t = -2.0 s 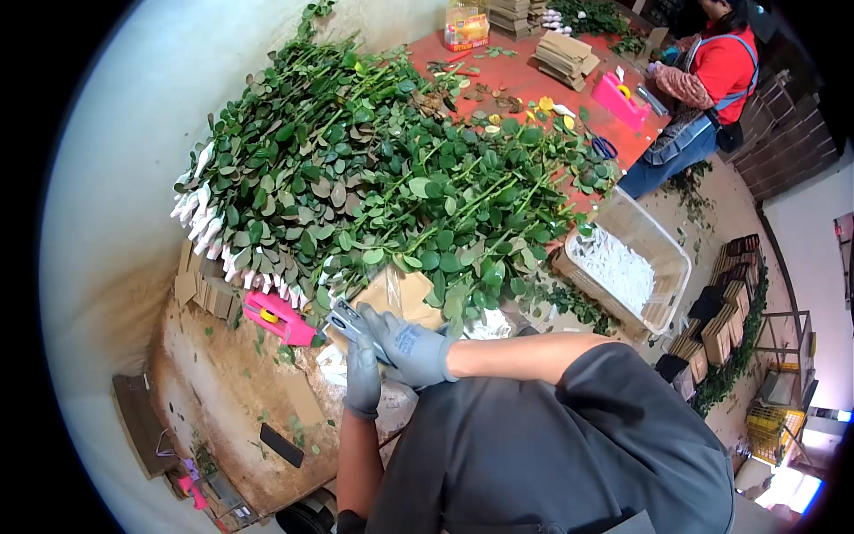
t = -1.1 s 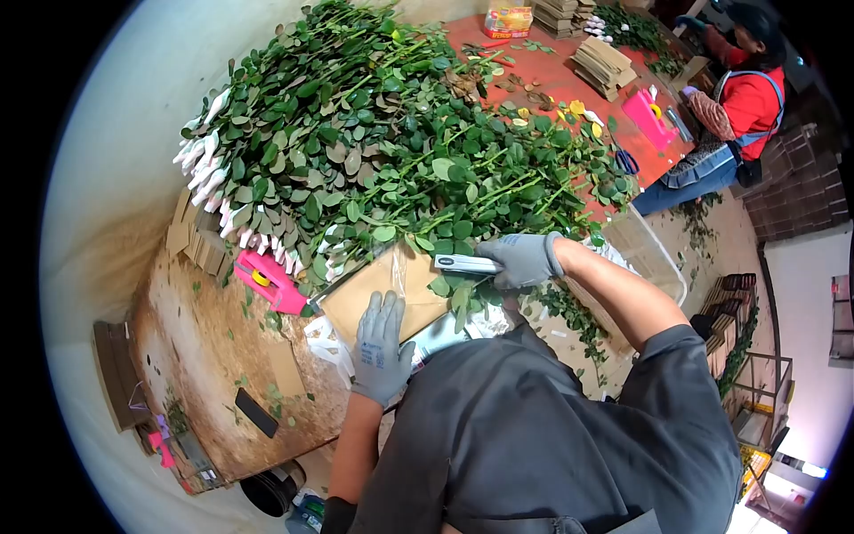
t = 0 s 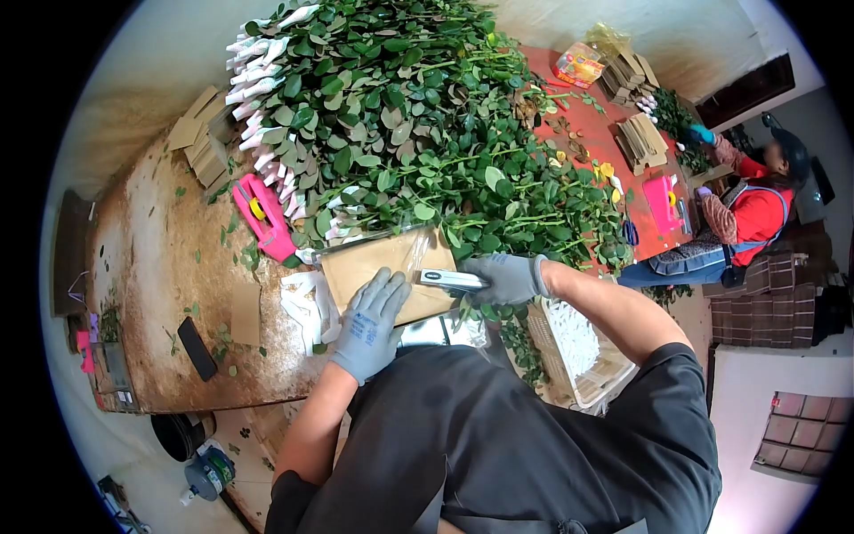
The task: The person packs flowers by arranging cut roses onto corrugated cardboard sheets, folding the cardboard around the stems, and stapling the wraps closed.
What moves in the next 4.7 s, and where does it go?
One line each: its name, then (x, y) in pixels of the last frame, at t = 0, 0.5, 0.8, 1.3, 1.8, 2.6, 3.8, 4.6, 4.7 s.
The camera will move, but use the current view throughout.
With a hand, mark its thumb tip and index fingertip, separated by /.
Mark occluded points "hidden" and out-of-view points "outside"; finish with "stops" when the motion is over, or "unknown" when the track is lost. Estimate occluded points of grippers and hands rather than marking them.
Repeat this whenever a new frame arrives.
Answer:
silver plier stapler: (451, 279) (448, 283) (502, 268) (377, 303) (303, 364) (262, 373) (245, 368) stops
right hand: (476, 304)/(468, 285) (479, 300)/(478, 276) (522, 301)/(511, 271) (400, 334)/(403, 277) (418, 344)/(419, 312) (496, 306)/(499, 280) (485, 294)/(484, 280) (448, 233)/(453, 221) (463, 242)/(468, 236)

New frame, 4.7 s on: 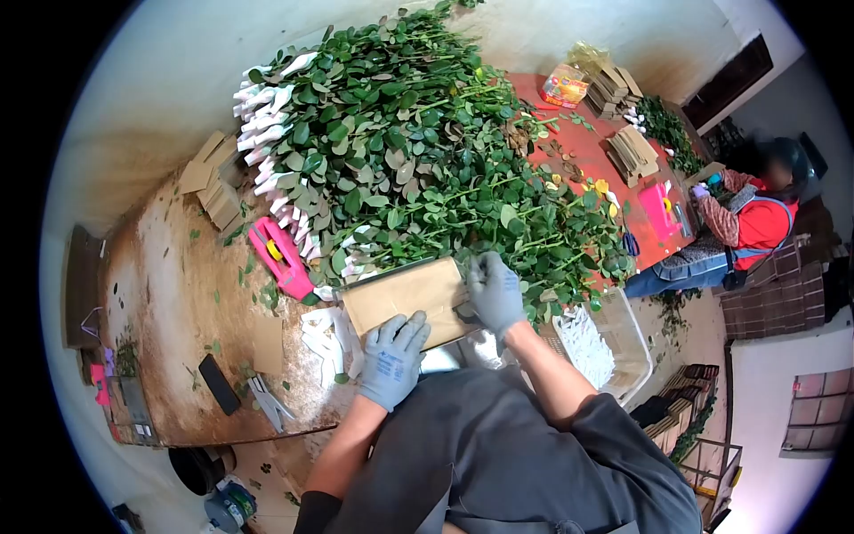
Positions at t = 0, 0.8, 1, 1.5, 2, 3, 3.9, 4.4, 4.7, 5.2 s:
left hand: (420, 357)/(427, 327) (424, 359)/(433, 326) (420, 371)/(423, 343) (340, 388)/(331, 364) (324, 391)/(314, 377) (319, 383)/(312, 371) (328, 372)/(321, 358) (293, 349)/(286, 337) (288, 325)/(287, 318) (293, 284)/(301, 293)
right hand: (472, 270)/(475, 264) (504, 313)/(499, 285) (477, 312)/(461, 281) (418, 310)/(388, 291) (277, 264)/(296, 262) (343, 303)/(343, 308) (395, 301)/(418, 296) (276, 266)/(289, 265) (271, 290)/(278, 285) (339, 377)/(350, 381)

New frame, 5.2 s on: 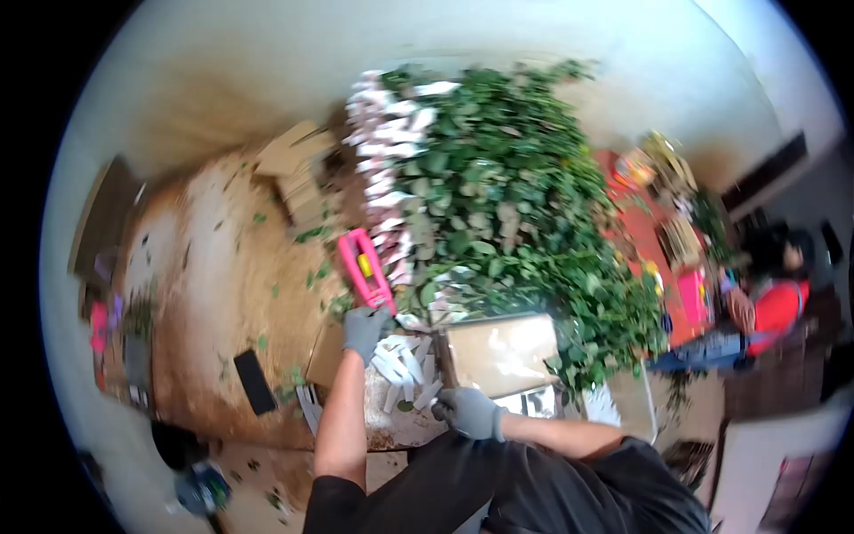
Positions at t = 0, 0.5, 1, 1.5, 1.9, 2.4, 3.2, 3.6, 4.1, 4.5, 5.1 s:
cardboard-wrapped rose bunch: (527, 350) (527, 350) (527, 350) (516, 350) (573, 372) (571, 383) (584, 375) (550, 367) (551, 369) (602, 355) (558, 362)
left hand: (385, 306)/(389, 316) (463, 300)/(453, 306) (533, 298)/(522, 303) (526, 311)/(512, 294) (646, 390)/(644, 384) (552, 379)/(544, 380) (559, 376)/(555, 372) (550, 380)/(545, 371) (563, 384)/(559, 375) (576, 388)/(594, 376) (468, 349)/(468, 335)
right hand: (433, 407)/(439, 412) (564, 377)/(553, 381) (618, 339)/(603, 360) (593, 395)/(586, 403) (579, 400)/(568, 405) (552, 416)/(553, 415) (534, 395)/(529, 394) (521, 383)/(519, 384) (526, 369)/(524, 365) (534, 389)/(533, 377) (549, 353)/(537, 355)

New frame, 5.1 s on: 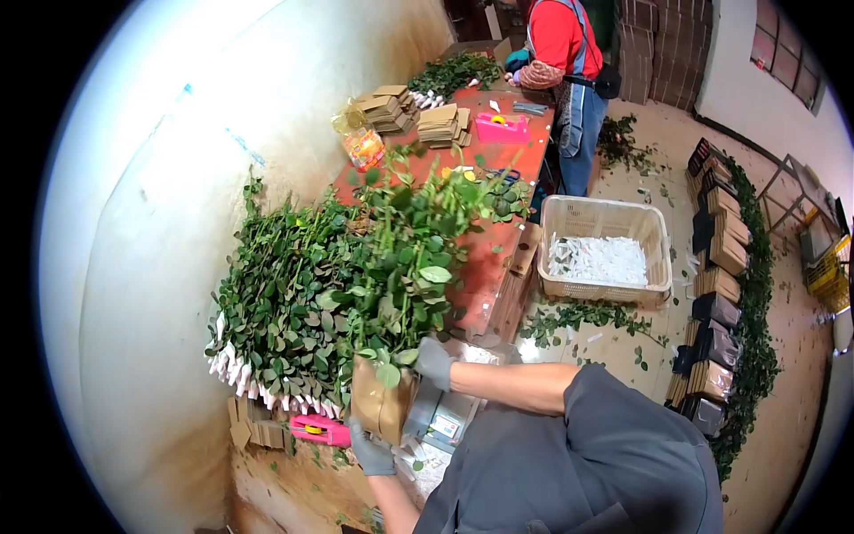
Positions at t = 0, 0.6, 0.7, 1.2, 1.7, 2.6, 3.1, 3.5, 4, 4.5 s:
cardboard-wrapped rose bunch: (388, 367) (412, 302) (463, 282) (656, 295) (682, 292) (684, 370) (725, 336) (723, 306) (756, 302) (732, 320)
left hand: (351, 420)/(359, 407) (316, 477)/(292, 434) (340, 458)/(307, 411) (625, 296)/(610, 271) (667, 279)/(648, 258) (692, 363)/(689, 341) (752, 330)/(736, 315) (716, 297)/(706, 295) (637, 348)/(621, 351) (651, 340)/(643, 356)
right hand: (405, 355)/(402, 364) (451, 312)/(440, 286) (517, 286)/(501, 264) (652, 296)/(635, 285) (659, 314)/(649, 291) (672, 355)/(660, 338) (717, 331)/(709, 327) (725, 320)/(726, 315) (758, 315)/(757, 320) (736, 333)/(734, 337)

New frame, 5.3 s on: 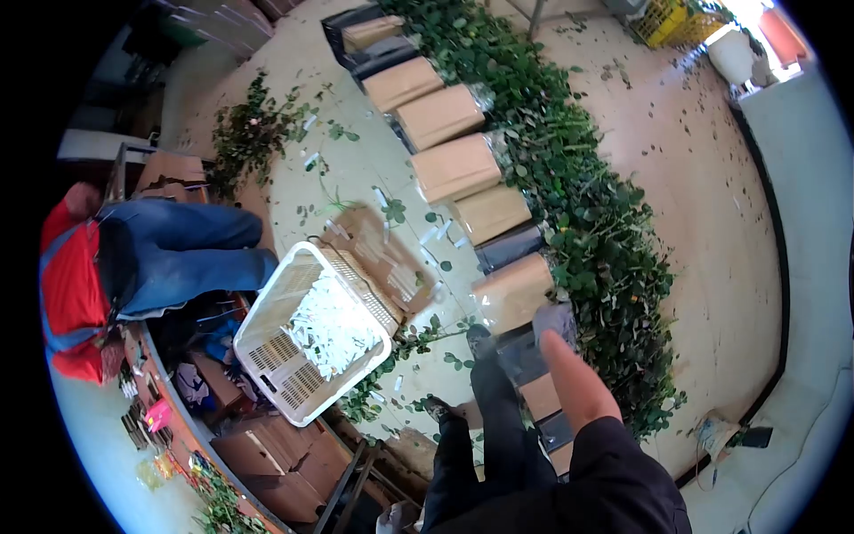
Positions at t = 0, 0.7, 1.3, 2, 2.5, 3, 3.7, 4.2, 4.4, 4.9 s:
left hand: (398, 504)/(409, 504) (442, 530)/(448, 521) outside outside outside outside outside outside outside outside
right hand: (550, 304)/(564, 304) (498, 392)/(504, 395) outside/(349, 530) (306, 507)/(307, 501) outside outside unknown

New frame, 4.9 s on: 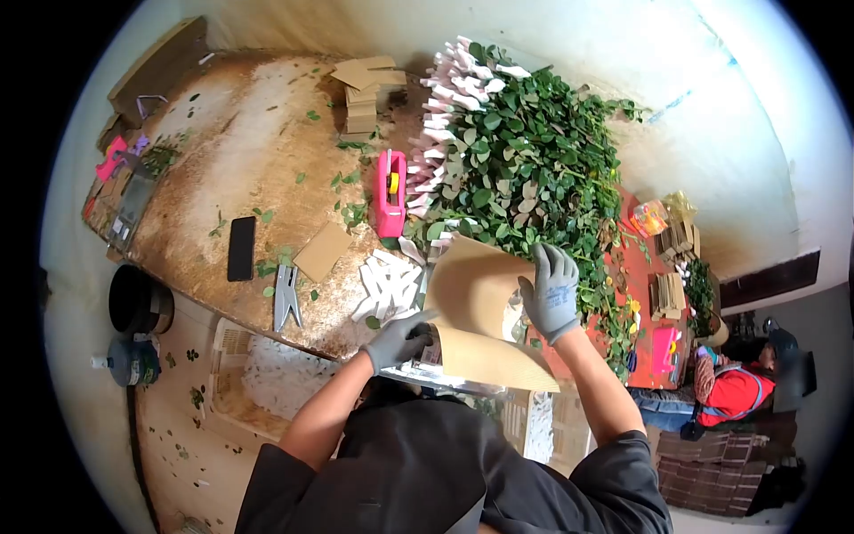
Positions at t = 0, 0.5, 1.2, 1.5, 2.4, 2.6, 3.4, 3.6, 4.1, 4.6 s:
large corrugated cardboard sheet: (483, 310) (476, 318) (462, 327) (461, 328) (461, 318) (465, 319) (467, 322) (468, 317) (472, 296) (480, 297)
left hand: (422, 338)/(434, 308) (418, 337)/(422, 327) (402, 313)/(413, 260) (407, 290)/(415, 269) (300, 400)/(289, 383) (381, 311)/(382, 301) (482, 347)/(483, 332) (487, 349)/(490, 330) (474, 347)/(476, 335) (500, 291)/(519, 267)
right hand: (526, 279)/(537, 244) (449, 321)/(442, 291) (444, 323)/(437, 292) (443, 322)/(436, 293) (444, 322)/(437, 292) (445, 321)/(439, 292) (443, 322)/(437, 299) stops

